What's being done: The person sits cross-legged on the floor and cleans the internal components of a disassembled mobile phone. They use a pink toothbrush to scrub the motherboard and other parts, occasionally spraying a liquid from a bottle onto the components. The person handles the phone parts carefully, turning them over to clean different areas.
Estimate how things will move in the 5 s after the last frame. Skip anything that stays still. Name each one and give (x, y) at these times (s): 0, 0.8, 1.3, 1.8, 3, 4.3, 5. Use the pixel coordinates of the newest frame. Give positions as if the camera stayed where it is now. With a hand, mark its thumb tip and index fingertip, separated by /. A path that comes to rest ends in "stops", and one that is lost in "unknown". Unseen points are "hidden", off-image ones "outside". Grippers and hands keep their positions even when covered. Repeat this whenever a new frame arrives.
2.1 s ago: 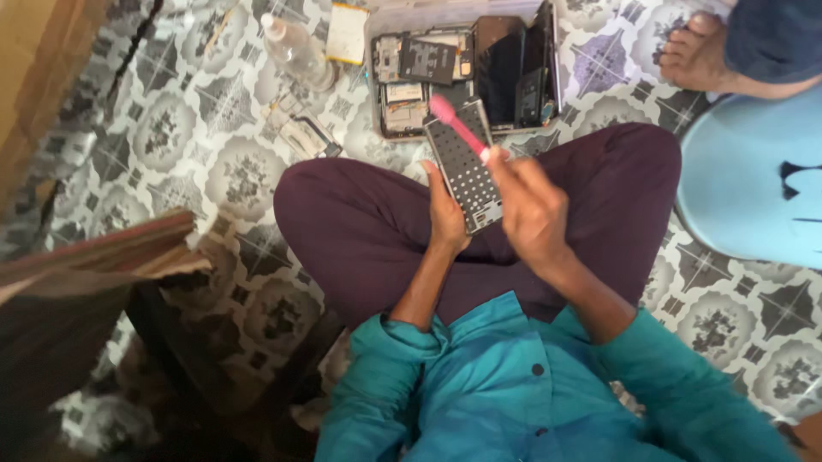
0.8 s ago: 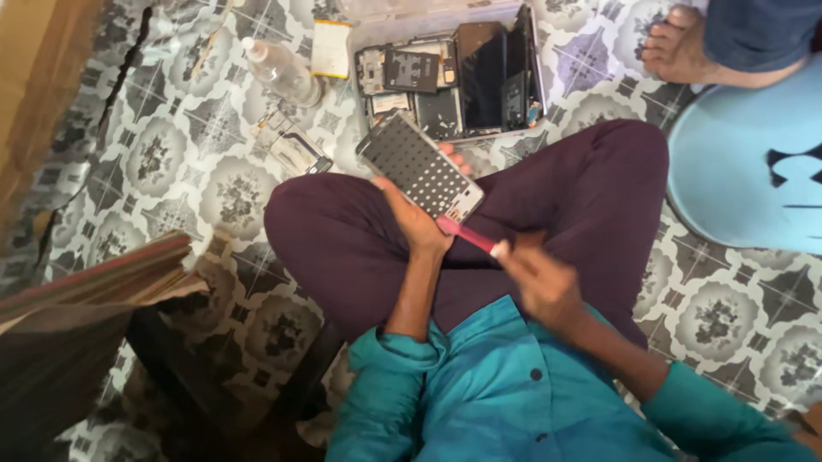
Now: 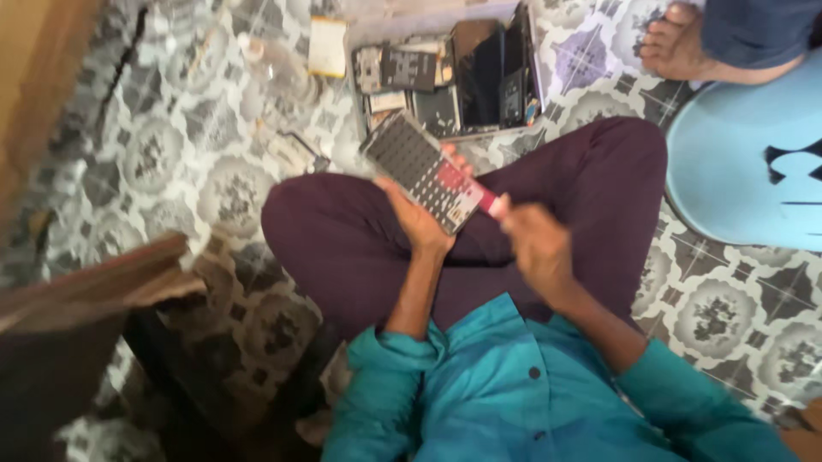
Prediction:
perforated phone frame: (421, 171) (449, 171) (452, 178) (443, 179) (421, 165) (429, 168) (439, 174)
pink toothbrush: (496, 205) (494, 159) (479, 165) (470, 175) (514, 227) (446, 164) (473, 159)
left hand: (379, 185)/(433, 147) (402, 177)/(441, 151) (409, 175)/(466, 158) (404, 179)/(462, 160) (375, 181)/(432, 143) (397, 179)/(441, 151) (397, 179)/(437, 149)
right hand: (511, 223)/(499, 217) (518, 185)/(504, 161) (500, 185)/(486, 172) (493, 191)/(478, 179) (527, 243)/(515, 228) (468, 181)/(450, 156) (495, 181)/(481, 155)

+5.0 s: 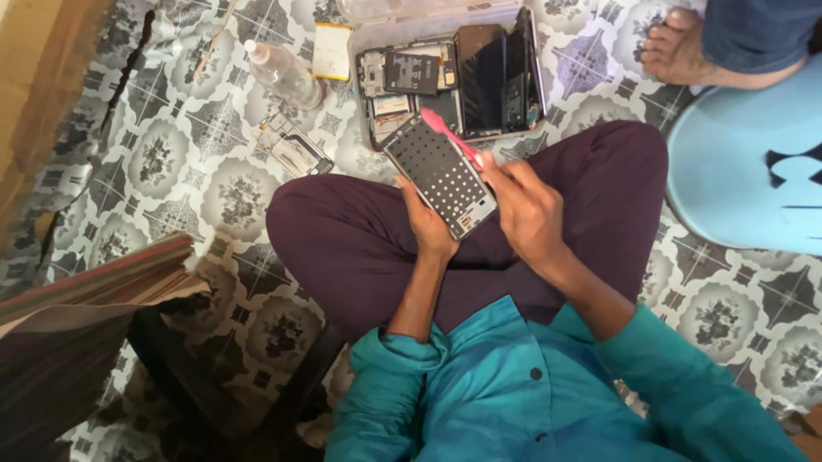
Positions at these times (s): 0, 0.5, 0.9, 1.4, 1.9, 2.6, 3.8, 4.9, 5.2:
perforated phone frame: (441, 175) (427, 170) (425, 168) (420, 173) (434, 172) (433, 168) (427, 167) (447, 174) (438, 176)
pink toothbrush: (477, 159) (530, 230) (509, 251) (509, 245) (530, 205) (505, 215) (526, 231) (453, 181) (446, 188)
left hand: (398, 179)/(439, 149) (382, 179)/(444, 146) (381, 178)/(437, 140) (379, 181)/(432, 145) (388, 170)/(451, 145) (389, 171)/(451, 145) (382, 177)/(445, 146) (410, 172)/(466, 153) (404, 177)/(457, 157)
right hand: (498, 181)/(484, 155) (543, 248)/(535, 225) (521, 264)/(512, 250) (525, 258)/(514, 244) (552, 209)/(535, 199) (518, 222)/(512, 210) (527, 241)/(527, 223) (467, 194)/(458, 177) (465, 202)/(455, 188)

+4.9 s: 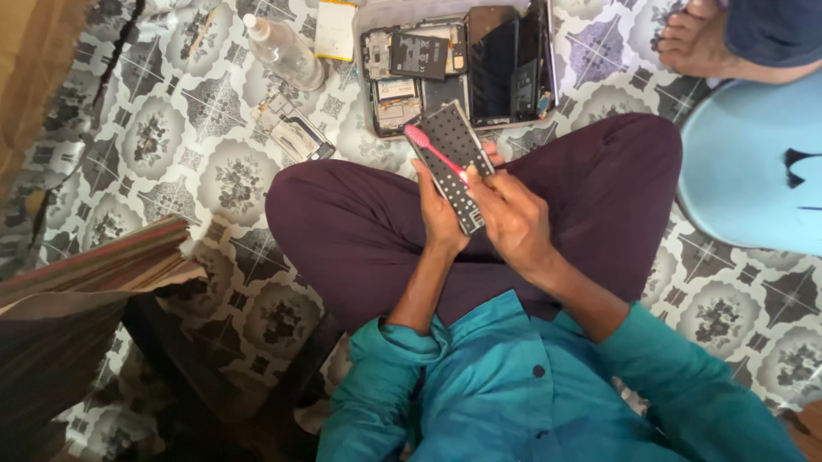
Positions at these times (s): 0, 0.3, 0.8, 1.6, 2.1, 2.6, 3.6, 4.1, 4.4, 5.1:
perforated phone frame: (455, 167) (446, 168) (459, 165) (435, 164) (427, 166) (419, 166) (434, 165) (430, 161) (432, 164) (446, 160)
pink toothbrush: (462, 175) (455, 182) (478, 187) (531, 237) (504, 239) (520, 225) (511, 237) (533, 216) (505, 232) (517, 204)
left hand: (416, 163)/(475, 146) (411, 168)/(466, 150) (406, 172)/(486, 150) (391, 169)/(455, 138) (383, 173)/(446, 138) (377, 175)/(433, 131) (390, 170)/(453, 137) (385, 171)/(442, 134) (388, 170)/(449, 137) (396, 172)/(456, 140)
right hand: (476, 188)/(468, 171) (474, 196)/(464, 182) (488, 205)/(485, 183) (538, 257)/(536, 250) (512, 250)/(507, 239) (521, 238)/(522, 215) (520, 249)/(516, 235) (527, 242)/(523, 233) (515, 242)/(512, 235) (516, 229)/(511, 227)

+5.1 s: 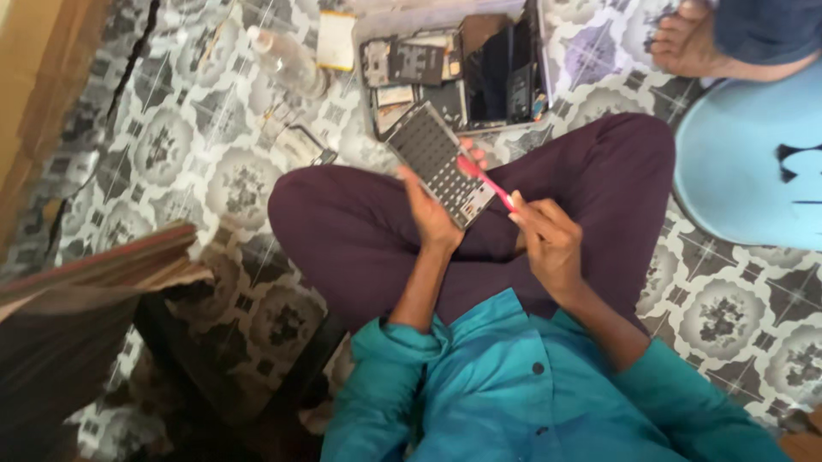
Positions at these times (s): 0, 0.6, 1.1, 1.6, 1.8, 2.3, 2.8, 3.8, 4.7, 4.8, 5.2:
perforated phone frame: (441, 164) (425, 164) (393, 153) (189, 133) (251, 152) (283, 137) stops
pink toothbrush: (510, 204) (523, 197) (524, 183) (522, 178) (521, 177) (516, 178) (526, 173) (522, 173) (522, 175) (521, 175) (546, 134)
phone chassis with orange ribbon cable: (412, 60) (412, 60) (412, 60) (412, 60) (412, 60) (412, 60) (412, 60) (435, 69) (433, 88) stops
black phone battery: (416, 63) (416, 63) (416, 63) (416, 63) (416, 63) (416, 63) (416, 63) (442, 83) (446, 96) (449, 98) (459, 102)
left hand: (393, 178)/(449, 145) (380, 172)/(433, 134) (397, 146)/(396, 121) (183, 131)/(166, 123) (248, 152)/(242, 147) (242, 157)/(232, 158) (420, 59)/(400, 44) (441, 53)/(425, 47) (436, 102)/(419, 68) (436, 105)/(424, 73) (446, 101)/(434, 58)
right hand: (511, 229)/(505, 226) (537, 215)/(523, 201) (538, 198)/(524, 185) (534, 194)/(522, 179) (533, 192)/(520, 178) (528, 194)/(517, 180) (529, 191)/(521, 176) (527, 189)/(518, 178) (528, 191)/(518, 179) (527, 191)/(518, 178) (528, 163)/(533, 154)

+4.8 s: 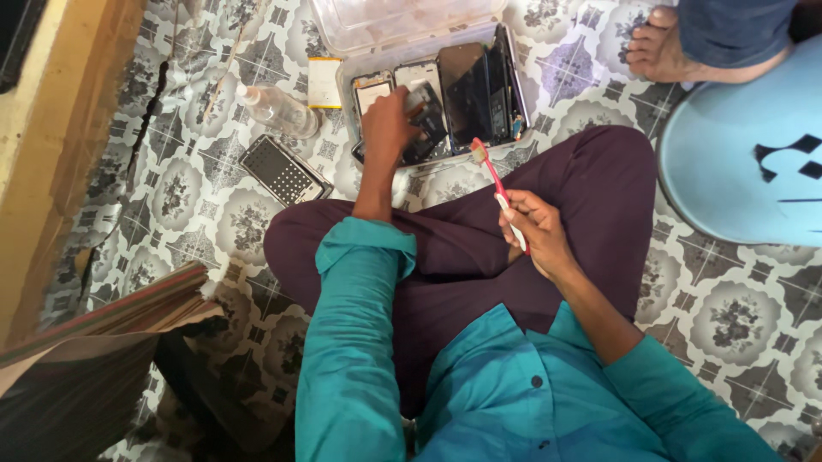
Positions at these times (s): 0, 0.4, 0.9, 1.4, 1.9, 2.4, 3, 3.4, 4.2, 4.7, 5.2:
pink toothbrush: (500, 195) (519, 155) (513, 143) (504, 175) (500, 170) (507, 178) (481, 136) (397, 148) (328, 143) (326, 143) (433, 159)
phone chassis with orange ribbon cable: (411, 122) (411, 121) (445, 182) (432, 181) (423, 177) (405, 176) (315, 187) (391, 191) (349, 185) (349, 184) (370, 188)
black phone battery: (425, 127) (431, 132) (472, 200) (455, 202) (451, 196) (469, 194) (468, 176) hidden hidden (472, 180) (472, 180)
thin metal tool: hidden hidden hidden hidden hidden hidden hidden hidden (436, 164) (461, 172) (493, 183)
left hand: (418, 132)/(404, 103) (423, 130)/(409, 91) (449, 167)/(455, 146) (383, 180)/(419, 137) (369, 176)/(413, 137) (404, 164)/(392, 140) (278, 185)/(298, 148) (376, 174)/(404, 155) (272, 203)/(329, 142) (274, 206)/(334, 143) (294, 193)/(350, 144)
right hand: (506, 210)/(498, 198) (505, 184)/(509, 174) (496, 172)/(495, 158) (486, 187)/(488, 180) (478, 201)/(490, 172) (483, 203)/(491, 190) (486, 158)/(479, 136) (424, 166)/(421, 161) (451, 173)/(452, 171) (444, 195)/(441, 191) (481, 185)/(474, 179)

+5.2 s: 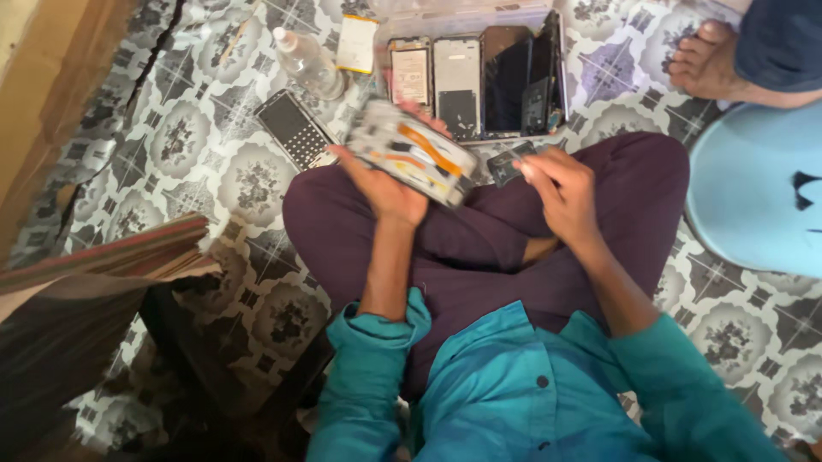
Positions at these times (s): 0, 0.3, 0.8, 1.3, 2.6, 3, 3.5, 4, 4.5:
pink toothbrush: (478, 133) (536, 152) (540, 154) (528, 151) (529, 151) (525, 149) (515, 147) (501, 140) (507, 141)
phone chassis with orange ribbon cable: (411, 153) (514, 202) (512, 202) (508, 199) (509, 203) (506, 201) (500, 195) stops
thin metal tool: (539, 167) (565, 193) (554, 205) (558, 215) (545, 224) (551, 237) (546, 261) (566, 249) (574, 241)
left hand: (327, 147)/(398, 102) (461, 156)/(533, 158) (458, 157)/(531, 163) (452, 156)/(531, 164) (463, 162)/(528, 174) (458, 160)/(526, 173) (448, 161)/(520, 168) (432, 161)/(507, 157) (441, 163)/(516, 163)
right hand: (526, 167)/(519, 160) (539, 199)/(527, 186) (518, 211)/(515, 197) (530, 215)/(525, 202) (519, 226)/(508, 208) (523, 240)/(511, 219) (526, 268)/(512, 243) (544, 249)/(534, 237) (552, 240)/(544, 221)

